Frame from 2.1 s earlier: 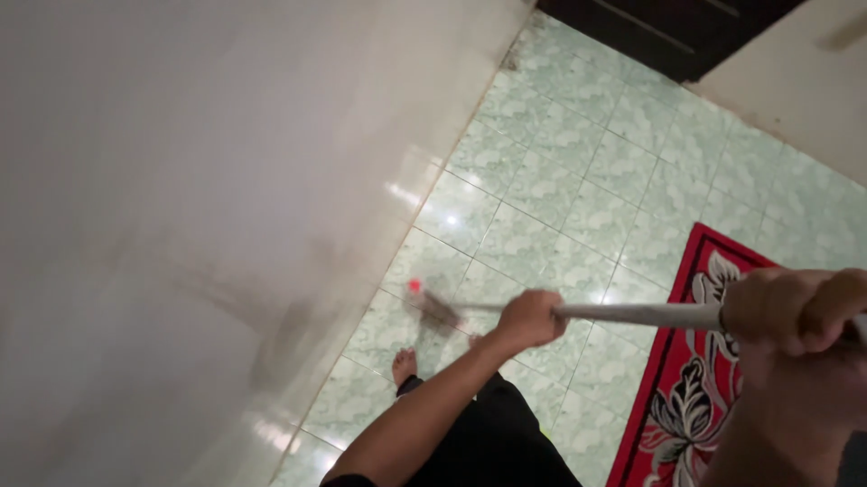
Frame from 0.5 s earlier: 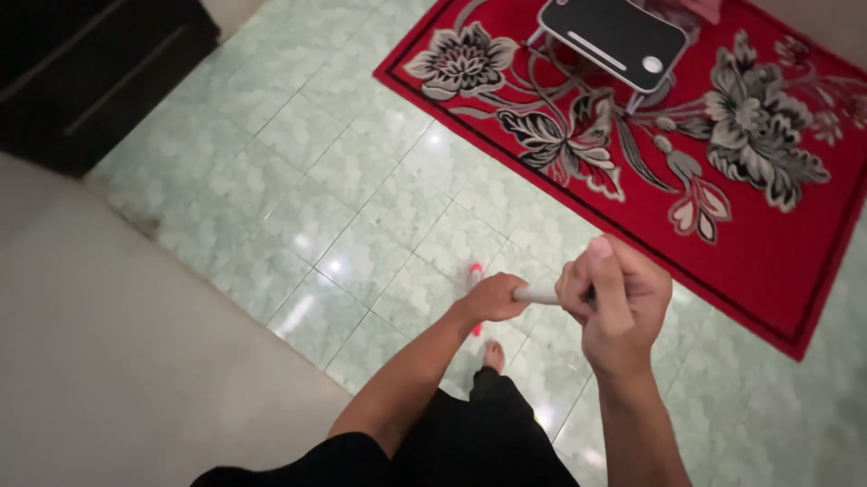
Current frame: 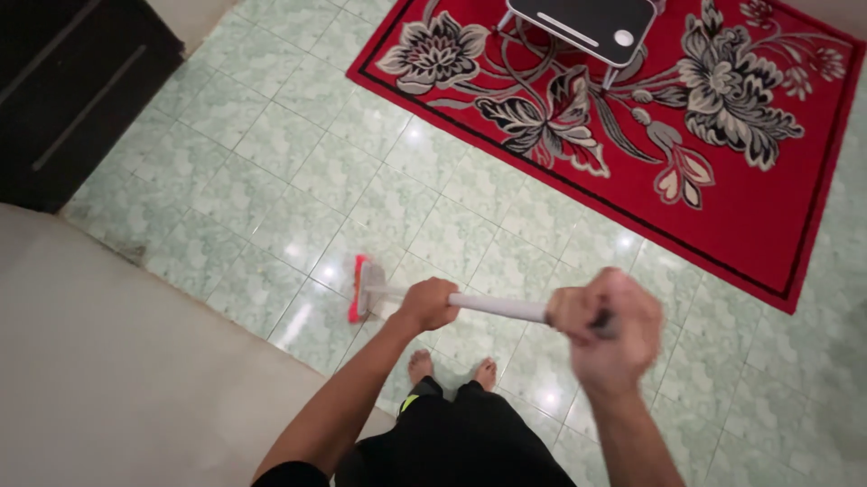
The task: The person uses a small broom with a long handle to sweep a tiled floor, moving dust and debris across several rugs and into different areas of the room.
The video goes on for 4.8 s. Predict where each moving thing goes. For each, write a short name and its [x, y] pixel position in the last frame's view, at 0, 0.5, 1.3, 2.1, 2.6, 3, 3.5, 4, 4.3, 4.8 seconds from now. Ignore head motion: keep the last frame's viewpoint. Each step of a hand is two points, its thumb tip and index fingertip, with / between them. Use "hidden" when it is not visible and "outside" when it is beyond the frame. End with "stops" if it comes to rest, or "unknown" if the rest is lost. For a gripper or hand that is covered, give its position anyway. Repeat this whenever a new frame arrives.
red-headed broom with long gray handle: [461, 300] [575, 283] [627, 171] [546, 86] [593, 53] [568, 33] outside outside outside outside
left hand: [457, 306]/[454, 306] [558, 296]/[558, 295] [601, 206]/[597, 209] [530, 147]/[530, 147] [565, 114]/[569, 111] [533, 97]/[543, 91] [569, 57]/[571, 49] [436, 24]/[443, 16] outside outside
right hand: [631, 285]/[599, 320] [695, 246]/[682, 298] [804, 93]/[788, 139] outside/[708, 0] outside outside outside outside outside outside

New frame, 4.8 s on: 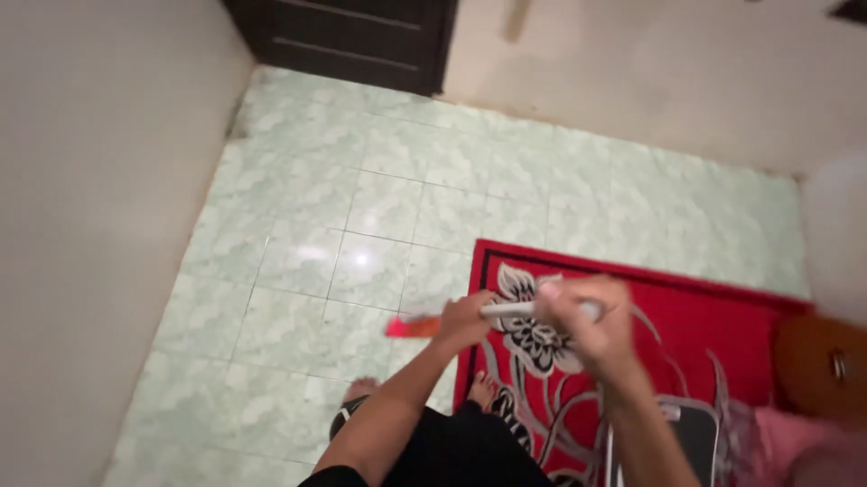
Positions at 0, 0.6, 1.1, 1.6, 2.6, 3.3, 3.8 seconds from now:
red-headed broom with long gray handle: [494, 311] [547, 251] [458, 214] [484, 150] [467, 161] [349, 180] [319, 235]
left hand: [489, 312]/[495, 300] [530, 257]/[530, 250] [458, 222]/[454, 210] [482, 174]/[475, 165] [454, 192]/[445, 187] [357, 204]/[356, 202] [343, 244]/[321, 241]
right hand: [553, 289]/[563, 331] [661, 143]/[683, 199] [516, 174]/[544, 206] outside/[560, 5] outside/[495, 2] [357, 54]/[397, 60] [250, 136]/[294, 123]

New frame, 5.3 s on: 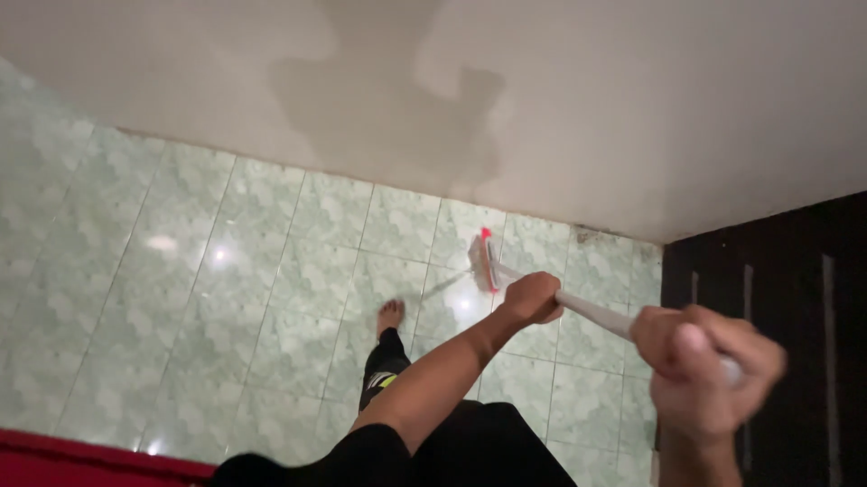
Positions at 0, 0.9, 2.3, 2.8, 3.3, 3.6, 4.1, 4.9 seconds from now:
red-headed broom with long gray handle: [566, 299] [440, 199] [633, 194] [607, 224] [710, 244] [666, 310] [629, 314] [638, 472]
left hand: [554, 304]/[549, 302] [450, 231]/[455, 224] [597, 230]/[592, 227] [571, 260]/[572, 257] [670, 286]/[659, 281] [633, 338]/[617, 333] [574, 346]/[568, 345] [566, 473]/[567, 465]
right hand: [690, 328]/[690, 375] [448, 125]/[457, 167] outside/[832, 177] [743, 165]/[752, 204] outside outside [791, 282]/[762, 307] outside

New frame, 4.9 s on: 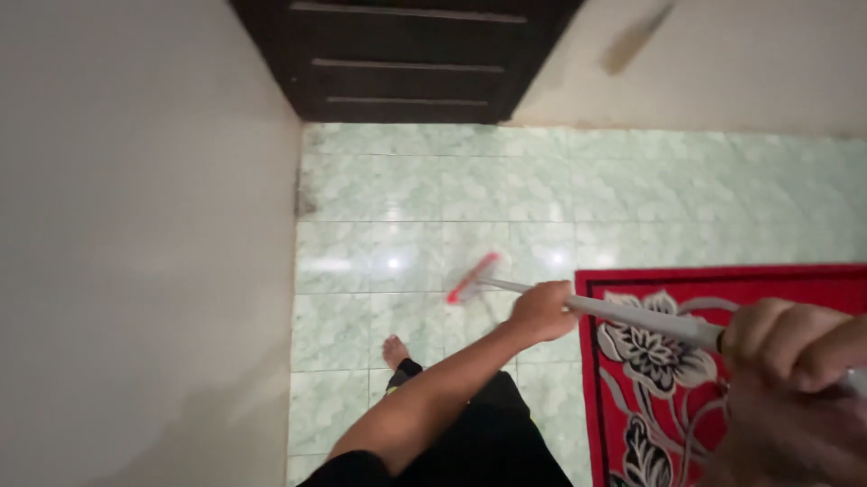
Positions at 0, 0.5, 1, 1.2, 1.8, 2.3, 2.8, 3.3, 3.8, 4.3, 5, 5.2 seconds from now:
red-headed broom with long gray handle: [578, 303] [586, 285] [670, 250] [765, 238] [554, 163] [690, 48] [572, 43] [488, 14] [370, 183] [315, 143] [342, 141] [321, 113]
left hand: [572, 310]/[563, 304] [551, 292]/[548, 288] [613, 264]/[605, 261] [698, 255]/[690, 255] [519, 195]/[516, 193] [647, 108]/[634, 113] [534, 97]/[528, 99] [471, 67]/[448, 53] [388, 216]/[365, 212] [338, 161]/[320, 153] [368, 159]/[349, 152] [346, 126]/[327, 121]
right hand: [843, 377]/[780, 375] [765, 299]/[761, 342] outside outside [720, 110]/[720, 151] outside outside outside outside outside/[311, 23] [283, 11]/[339, 25] outside/[346, 9]

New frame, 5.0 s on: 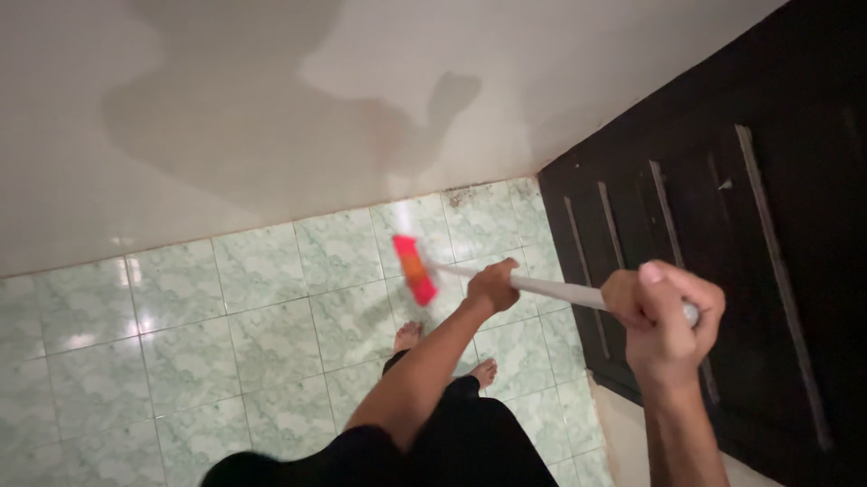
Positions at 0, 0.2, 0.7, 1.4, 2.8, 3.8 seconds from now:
red-headed broom with long gray handle: [523, 283] [547, 260] [594, 318] [582, 291] [476, 252] [528, 256]
left hand: [512, 286]/[515, 264] [541, 259]/[541, 238] [583, 331]/[574, 321] [565, 295]/[563, 284] [472, 256]/[472, 254] [510, 271]/[501, 267]
right hand: [648, 268]/[651, 326] [673, 289]/[672, 337] outside/[866, 408] outside/[795, 434] [666, 230]/[640, 289] [860, 196]/[802, 253]

